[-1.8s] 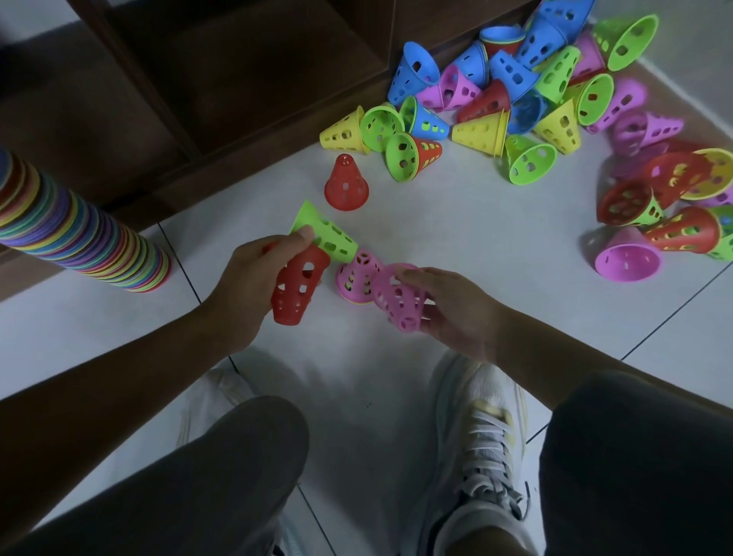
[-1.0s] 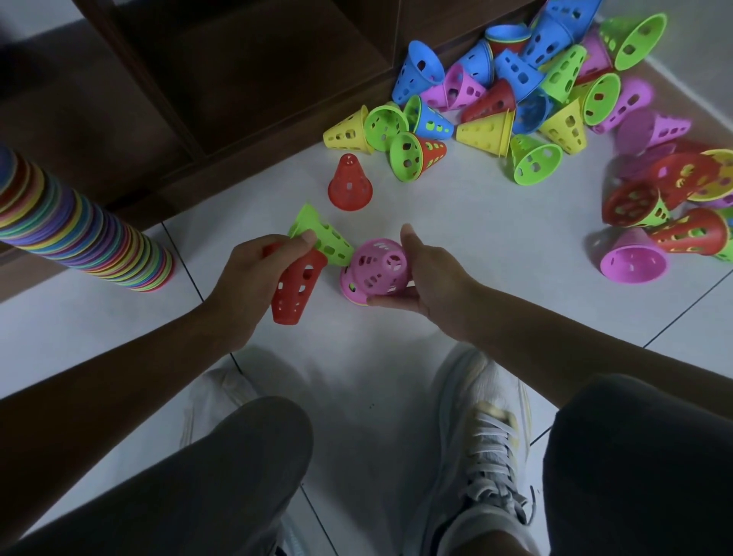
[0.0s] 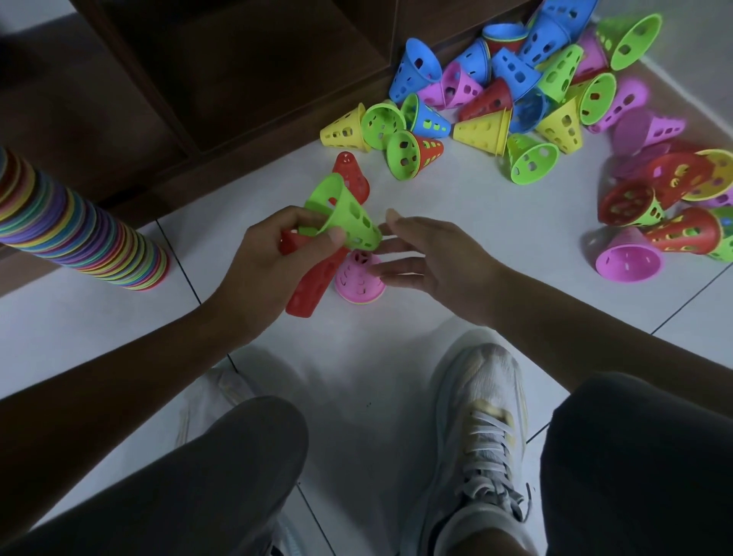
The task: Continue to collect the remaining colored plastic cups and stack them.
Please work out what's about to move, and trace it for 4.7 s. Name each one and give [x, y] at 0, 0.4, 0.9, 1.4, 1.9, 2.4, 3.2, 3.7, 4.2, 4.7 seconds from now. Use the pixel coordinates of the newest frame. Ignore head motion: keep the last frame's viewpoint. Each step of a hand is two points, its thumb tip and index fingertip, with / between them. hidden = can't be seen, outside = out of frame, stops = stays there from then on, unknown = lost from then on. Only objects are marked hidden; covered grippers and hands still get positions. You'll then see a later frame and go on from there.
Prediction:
green plastic cup: [341, 214] [362, 208] [384, 239] [354, 272] [364, 284] hidden hidden hidden hidden hidden
red plastic cup: [314, 277] [319, 281] [290, 255] [304, 244] [349, 260] [357, 286] [357, 286] [357, 286] [357, 286] hidden
red plastic cup: [350, 175] [350, 175] [350, 175] [350, 175] [350, 175] [350, 175] [349, 180] [360, 182] [359, 233] [359, 273]
nested red and green cups: [412, 154] [412, 154] [412, 154] [412, 154] [412, 154] [412, 154] [407, 156] [414, 177] [433, 195] [418, 223]
left hand: [343, 230]/[332, 228] [354, 234]/[336, 217] [324, 262]/[278, 216] [325, 258]/[298, 201] [359, 276]/[351, 212] [356, 231]/[355, 209] [354, 186]/[349, 158] [362, 166]/[357, 168] [369, 228]/[368, 217] [351, 294]/[346, 250]
right hand: [388, 218]/[375, 236] [398, 215]/[383, 228] [399, 222]/[409, 223] [344, 269]/[354, 247] [404, 255]/[409, 227] [427, 201]/[439, 157] [406, 181]/[417, 134] [407, 204]/[420, 155] [411, 221]/[432, 170] [393, 258]/[415, 194]

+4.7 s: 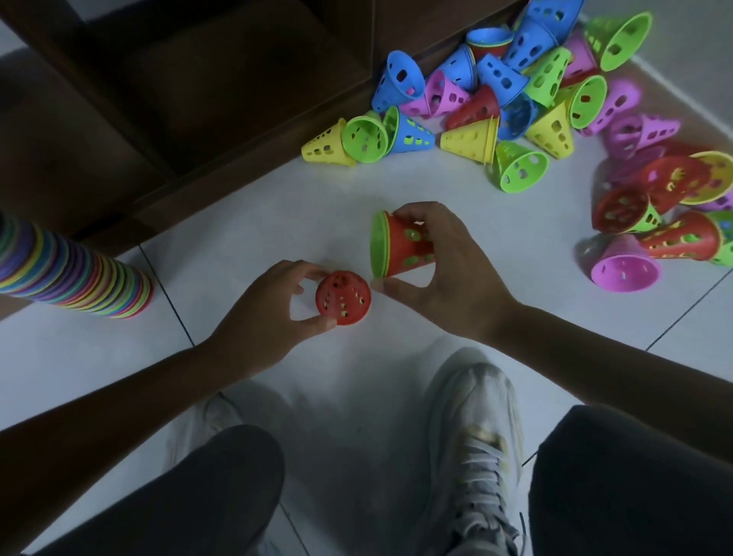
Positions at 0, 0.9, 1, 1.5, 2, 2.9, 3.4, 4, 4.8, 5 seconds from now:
nested red and green cups: [401, 244] [354, 292] [371, 284] [448, 259] stops
nested yellow and green cups: [364, 138] [364, 138] [364, 138] [364, 138] [364, 138] [371, 135] [378, 143] [378, 179] [461, 168] [461, 206]
yellow plastic cup: [328, 144] [328, 144] [328, 144] [328, 144] [328, 144] [347, 145] [358, 167] [347, 203] [425, 188] [425, 223]
nested green and red cups: [625, 212] [625, 212] [625, 212] [625, 212] [625, 211] [623, 210] [615, 213] [611, 212] [604, 221] [604, 223]
red plastic cup: [673, 180] [673, 180] [673, 180] [673, 180] [673, 180] [673, 180] [657, 173] [652, 174] [646, 179] [645, 181]
nested red and yellow cups: [683, 237] [683, 237] [683, 237] [683, 237] [683, 237] [683, 237] [683, 237] [664, 258] [661, 265] [661, 269]
left hand: [336, 319]/[328, 274] [291, 313]/[288, 283] [295, 310]/[294, 282] [357, 266]/[356, 243] [371, 208]/[366, 178] [379, 168]/[361, 114] [389, 124]/[367, 124] [400, 180]/[366, 185] [487, 205]/[453, 182] [475, 261]/[450, 204]
right hand: [374, 283]/[396, 216] [352, 304]/[347, 266] [373, 297]/[368, 262] [483, 275]/[462, 210] [584, 226]/[616, 169] [601, 221]/[642, 178] [604, 222]/[641, 194] [600, 225]/[637, 198] [588, 245]/[629, 197] [588, 246]/[631, 196]

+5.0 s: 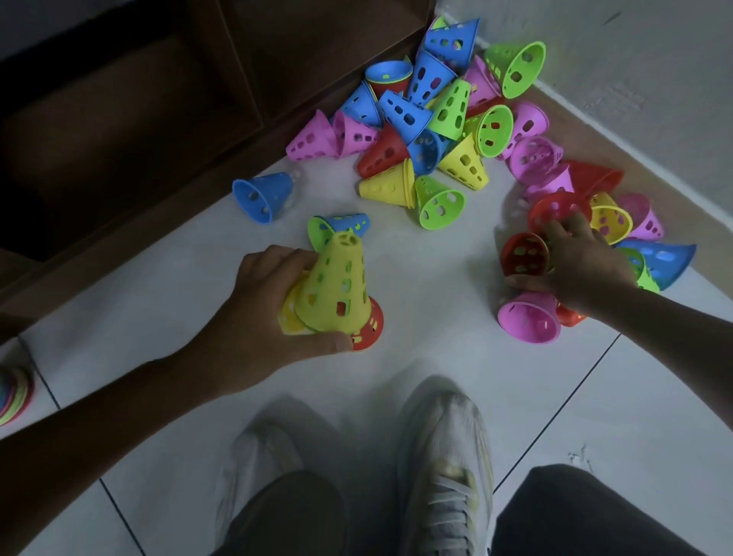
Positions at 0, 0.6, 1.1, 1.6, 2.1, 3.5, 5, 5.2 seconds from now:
nested yellow and green cups: [336, 284] [355, 323] [355, 323] hidden hidden hidden hidden hidden
yellow plastic cup: [292, 312] [290, 313] [335, 273] [368, 317] [361, 327] [361, 327] hidden hidden
nested green and red cups: [525, 254] [516, 263] [509, 277] [500, 272] [479, 277] [352, 266] [347, 323] [347, 323]
red plastic cup: [558, 210] [549, 220] [536, 228] [534, 229] [510, 231] [460, 212] [392, 277] [380, 279]
nested red and yellow cups: [570, 314] [563, 330] [573, 331] [569, 339] [558, 343] [479, 355] [475, 379] [466, 385]
pink plastic cup: [529, 318] [520, 320] [507, 332] [516, 338] [506, 342] [440, 261] [445, 244] [445, 244]
left hand: [349, 351]/[331, 277] [326, 344]/[320, 291] [358, 288]/[370, 258] [383, 367]/[394, 303] [384, 354]/[384, 298] [367, 263]/[348, 263] [384, 326]/[354, 235] [391, 317]/[371, 235]
right hand: [508, 283]/[546, 226] [496, 283]/[536, 238] [501, 308]/[517, 243] [481, 303]/[515, 237] [463, 313]/[494, 231] [419, 269]/[437, 243] [423, 260]/[393, 264] [412, 263]/[381, 270]

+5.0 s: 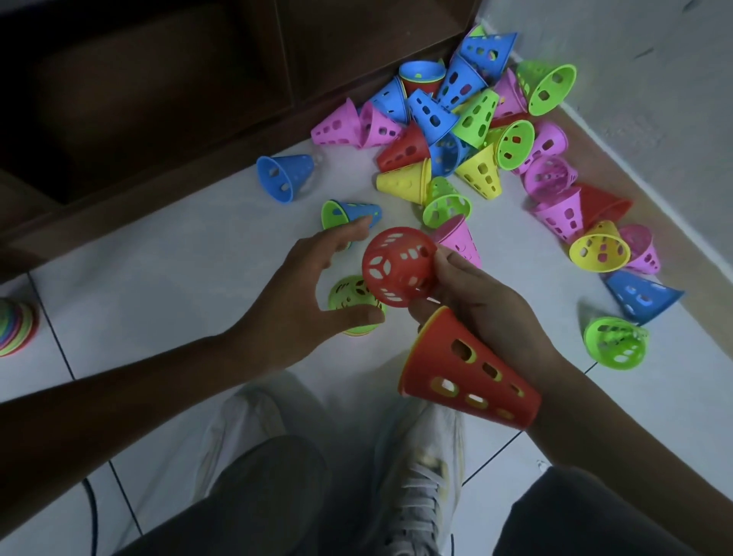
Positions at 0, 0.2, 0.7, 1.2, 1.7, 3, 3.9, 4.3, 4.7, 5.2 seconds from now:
red plastic cup: [401, 266] [390, 267] [354, 291] [346, 306] hidden hidden hidden hidden hidden hidden
nested red and yellow cups: [465, 369] [456, 373] [442, 336] [395, 302] [367, 288] [360, 313] [360, 313] [360, 313] [360, 313] hidden
pink plastic cup: [458, 238] [458, 238] [458, 238] [458, 238] [458, 238] [442, 222] [468, 265] [462, 285] [464, 314] [448, 281]
nested blue and green cups: [349, 214] [349, 214] [349, 214] [349, 214] [349, 214] [352, 212] [357, 210] [379, 223] [360, 281] [359, 310]
green plastic cup: [444, 204] [444, 204] [444, 204] [444, 204] [444, 204] [440, 186] [459, 212] [451, 220] [465, 234] [402, 242]
left hand: [386, 311]/[370, 222] [395, 303]/[387, 224] [369, 315]/[358, 262] [385, 348]/[379, 252] [384, 333]/[371, 253] [354, 233]/[344, 191] [371, 217]/[342, 204] [385, 250]/[363, 220] [374, 325]/[359, 261] [360, 254]/[383, 237]
right hand: [432, 255]/[402, 255] [422, 257]/[391, 259] [442, 280]/[426, 275] [430, 253]/[411, 247] [476, 250]/[448, 252] [416, 245]/[437, 185] [450, 234]/[481, 218] [464, 225]/[463, 222] [458, 257]/[479, 228] [379, 300]/[427, 209]

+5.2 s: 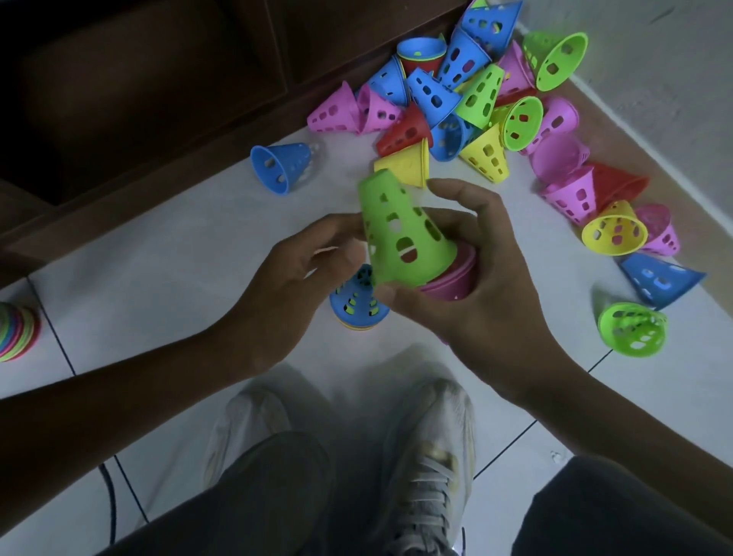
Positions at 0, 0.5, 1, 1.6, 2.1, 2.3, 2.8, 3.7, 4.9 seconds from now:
pink plastic cup: [454, 273] [439, 303] [444, 300] [402, 257] [370, 286] [362, 293] stops
green plastic cup: [402, 233] [354, 251] [361, 292] [338, 294] [338, 294] hidden hidden hidden hidden
blue plastic cup: [281, 165] [281, 165] [281, 165] [281, 165] [281, 165] [281, 165] [281, 165] [286, 166] [363, 180]
red plastic cup: [405, 131] [405, 131] [405, 131] [405, 131] [405, 131] [405, 131] [405, 131] [396, 125] [448, 154]
nested yellow cups: [404, 163] [404, 163] [404, 163] [404, 163] [404, 163] [404, 163] [404, 163] [401, 168] [452, 227]
left hand: [359, 247]/[383, 227] [357, 252]/[361, 229] [377, 315]/[375, 253] [408, 301]/[389, 208] [388, 310]/[378, 252] [377, 310]/[371, 258] [309, 204]/[304, 195] [290, 182]/[287, 171] [346, 228]/[356, 159]
right hand: [380, 295]/[428, 195] [395, 294]/[422, 225] [466, 238]/[430, 249] [459, 220]/[406, 239] [467, 236]/[425, 242] [461, 236]/[425, 241] [443, 209]/[424, 207] [406, 153]/[420, 139] [472, 179]/[469, 185]

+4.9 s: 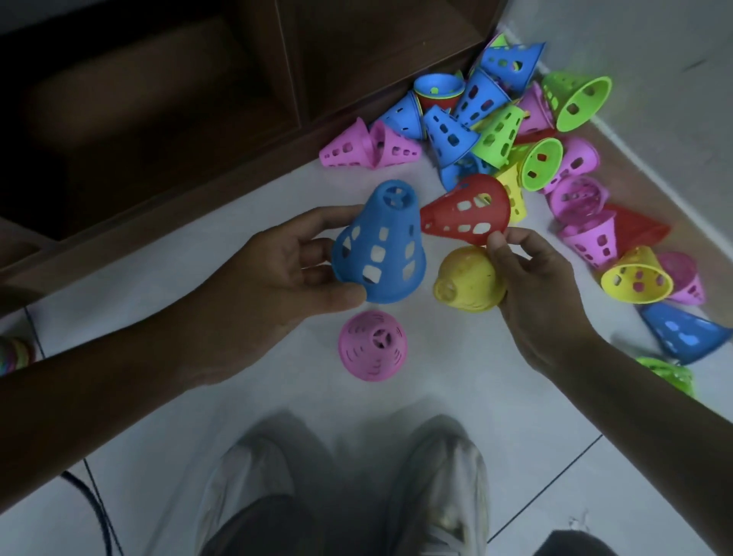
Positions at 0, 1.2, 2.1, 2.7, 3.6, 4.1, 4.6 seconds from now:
blue plastic cup: [381, 244] [359, 371] hidden hidden hidden hidden hidden
red plastic cup: [470, 211] [381, 340] [367, 374] [367, 374] hidden hidden hidden
nested yellow cups: [470, 279] [438, 404] [437, 365] [383, 338] [373, 345] stops
pair of pink plastic cups: [370, 146] [370, 146] [370, 146] [370, 146] [370, 146] [370, 146] [388, 149]
yellow plastic cup: [513, 195] [513, 195] [513, 195] [513, 195] [513, 195] [513, 195] [490, 184]
left hand: [362, 301]/[374, 221] [351, 358]/[346, 296] [432, 437]/[424, 318] [399, 394]/[389, 307] [335, 265]/[343, 248] [355, 192]/[354, 157] [387, 187]/[391, 124]
right hand: [493, 232]/[489, 239] [427, 333]/[409, 361] [468, 296]/[434, 318] [497, 301]/[466, 304] [486, 282]/[476, 280] [477, 197]/[490, 164] [458, 196]/[492, 123]

